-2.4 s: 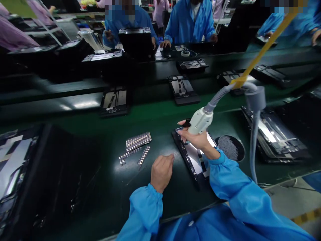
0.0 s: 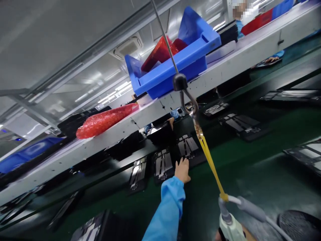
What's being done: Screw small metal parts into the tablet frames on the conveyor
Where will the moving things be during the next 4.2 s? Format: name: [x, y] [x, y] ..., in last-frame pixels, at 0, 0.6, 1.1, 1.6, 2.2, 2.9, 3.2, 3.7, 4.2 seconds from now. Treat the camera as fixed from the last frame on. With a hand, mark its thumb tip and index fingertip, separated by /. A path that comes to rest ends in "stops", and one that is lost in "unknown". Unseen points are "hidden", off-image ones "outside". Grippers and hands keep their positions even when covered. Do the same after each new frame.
white hanging electric screwdriver: [232, 229] [232, 229] outside outside outside [263, 209] [215, 196] [210, 197] [208, 207]
black tablet frame with silver panels: [190, 149] [193, 160] outside outside outside stops
left hand: [188, 179]/[188, 160] [184, 169]/[186, 160] outside outside outside [215, 223]/[215, 224] [216, 222]/[213, 218] [212, 216]/[213, 217] outside
right hand: outside/[209, 232] [217, 238]/[211, 219] [301, 206]/[309, 198] [287, 200]/[287, 189] [278, 198]/[281, 192] [221, 218]/[222, 203] [193, 214]/[196, 200] [189, 213]/[193, 201] [191, 220]/[194, 211]

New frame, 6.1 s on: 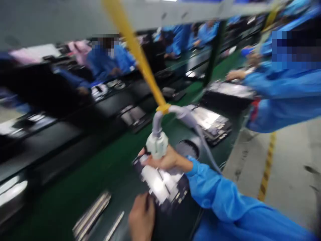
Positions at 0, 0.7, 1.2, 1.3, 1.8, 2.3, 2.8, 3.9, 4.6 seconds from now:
white hanging electric screwdriver: [157, 145] [131, 158] [132, 163] [132, 165] [176, 164] [161, 160] [156, 170] [193, 128] [184, 130]
black tablet frame with silver panels: [163, 181] [163, 181] [163, 181] [163, 181] [143, 181] [92, 171] [63, 167] stops
black tablet frame with silver panels: [134, 117] [134, 117] [134, 117] [134, 117] [134, 117] [134, 117] [119, 131] [152, 183] [157, 179]
left hand: [155, 193]/[155, 189] [124, 214]/[128, 205] [144, 216]/[150, 202] [168, 212]/[170, 198] [161, 208]/[155, 193] [91, 199]/[84, 188] [121, 153]/[120, 143] [143, 190]/[130, 181] [127, 199]/[120, 201]
right hand: [139, 169]/[139, 157] [116, 183]/[118, 174] [117, 186]/[120, 178] [115, 187]/[119, 180] [179, 195]/[176, 187] [158, 188]/[148, 181] [150, 194]/[146, 183] [178, 137]/[179, 133] [174, 140]/[174, 134]

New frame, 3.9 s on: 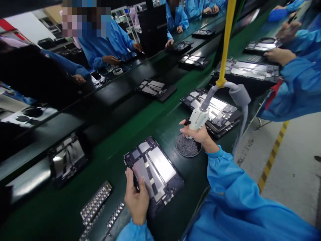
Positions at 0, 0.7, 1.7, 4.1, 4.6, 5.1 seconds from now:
white hanging electric screwdriver: [198, 119] [187, 121] [125, 159] [186, 119] [188, 117] [161, 131]
left hand: [144, 180]/[131, 171] [128, 189]/[123, 189] [140, 171]/[136, 171] [139, 196]/[136, 193] [141, 186]/[140, 185] [147, 178]/[147, 175]
right hand: [180, 130]/[181, 125] [175, 133]/[176, 126] [105, 189]/[111, 173] [171, 129]/[173, 125] [170, 130]/[173, 125] [143, 153]/[146, 140]

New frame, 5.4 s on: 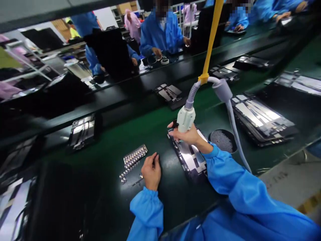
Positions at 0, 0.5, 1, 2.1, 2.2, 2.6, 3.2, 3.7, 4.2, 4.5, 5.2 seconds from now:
white hanging electric screwdriver: [186, 119] [177, 123] [174, 129] [197, 142] [198, 142] [195, 142] [260, 118] [241, 117] [237, 118] [246, 116] [173, 126]
black tablet frame with silver panels: [191, 153] [191, 153] [192, 149] [126, 115] [127, 112] [112, 120] stops
black tablet frame with silver panels: [170, 94] [170, 94] [170, 94] [170, 94] [170, 94] [164, 94] [186, 148] [190, 147] stops
left hand: [159, 155]/[159, 153] [153, 159]/[157, 155] [208, 181]/[207, 169] [133, 125]/[133, 119] [141, 124]/[139, 117] [159, 111]/[158, 103] [187, 178]/[185, 159] [211, 168]/[214, 156] [175, 159]/[173, 158] [174, 152]/[171, 154] [172, 145]/[170, 144]
right hand: [168, 133]/[169, 127] [162, 135]/[163, 130] [160, 139]/[162, 135] [198, 166]/[185, 159] [199, 167]/[187, 160] [194, 164]/[186, 154] [234, 123]/[233, 122] [222, 122]/[222, 118] [220, 123]/[221, 120] [214, 126]/[214, 119] [158, 140]/[160, 134]

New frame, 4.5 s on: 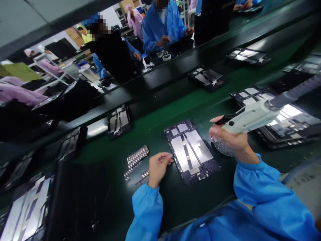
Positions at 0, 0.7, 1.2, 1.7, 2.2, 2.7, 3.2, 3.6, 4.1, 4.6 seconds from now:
white hanging electric screwdriver: [249, 117] [170, 128] [170, 128] [169, 134] [227, 116] [246, 109] [238, 111] [205, 116] [176, 120] [175, 125]
short strip of small metal parts: [144, 175] [144, 175] [144, 175] [144, 175] [152, 173] [155, 170] stops
left hand: [173, 154]/[172, 155] [173, 146]/[171, 145] [173, 146]/[171, 144] [141, 165]/[141, 164] [150, 176]/[147, 176] [154, 175]/[148, 175] unknown
right hand: [212, 128]/[213, 120] [155, 143]/[158, 136] [156, 142]/[156, 136] [156, 145]/[157, 141] [188, 134]/[190, 125] [221, 117]/[223, 113] [217, 118]/[219, 115] [180, 131]/[182, 124] [161, 134]/[163, 130] [160, 138]/[163, 135]

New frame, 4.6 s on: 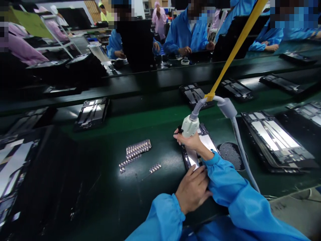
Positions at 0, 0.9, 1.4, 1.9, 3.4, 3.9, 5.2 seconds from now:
white hanging electric screwdriver: [190, 127] [205, 158] [239, 168] [289, 184] [261, 133] [229, 136] [180, 147]
black tablet frame with silver panels: [199, 153] [183, 104] stops
black tablet frame with silver panels: [276, 139] [276, 139] [281, 140] [265, 111] [197, 162] stops
left hand: [214, 194]/[212, 177] [231, 143]/[232, 133] [269, 161]/[276, 151] [253, 123]/[256, 114] [181, 170]/[177, 167] [178, 157]/[175, 158] [150, 169]/[147, 166]
right hand: [172, 136]/[174, 133] [197, 175]/[207, 170] unknown

